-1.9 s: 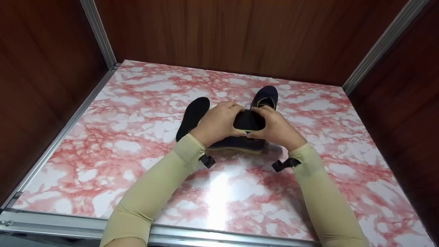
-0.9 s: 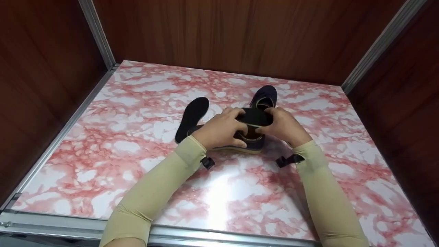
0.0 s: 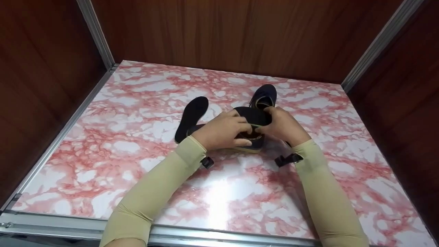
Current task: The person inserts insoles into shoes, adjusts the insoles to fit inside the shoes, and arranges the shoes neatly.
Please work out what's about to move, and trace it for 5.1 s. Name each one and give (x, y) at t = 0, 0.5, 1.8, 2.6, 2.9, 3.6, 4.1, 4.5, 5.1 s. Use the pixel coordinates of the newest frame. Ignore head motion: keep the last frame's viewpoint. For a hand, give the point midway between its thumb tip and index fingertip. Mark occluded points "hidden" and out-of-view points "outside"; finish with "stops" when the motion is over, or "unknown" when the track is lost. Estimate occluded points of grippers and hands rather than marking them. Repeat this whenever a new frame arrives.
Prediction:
left hand: (253, 137) (252, 142) (255, 135) (252, 141) (246, 135) (244, 137) (257, 143) unknown

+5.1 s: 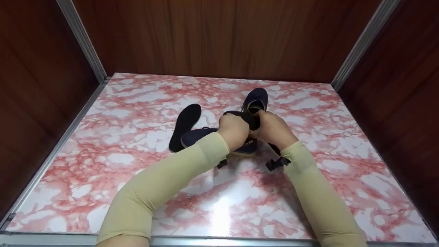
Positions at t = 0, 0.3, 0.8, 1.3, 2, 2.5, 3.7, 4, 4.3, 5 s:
left hand: (244, 129) (233, 128) (229, 136) (226, 135) (227, 134) stops
right hand: (255, 125) (255, 127) (255, 127) (255, 126) (257, 120) (265, 121) (266, 123) (264, 124) (261, 125) (258, 125)

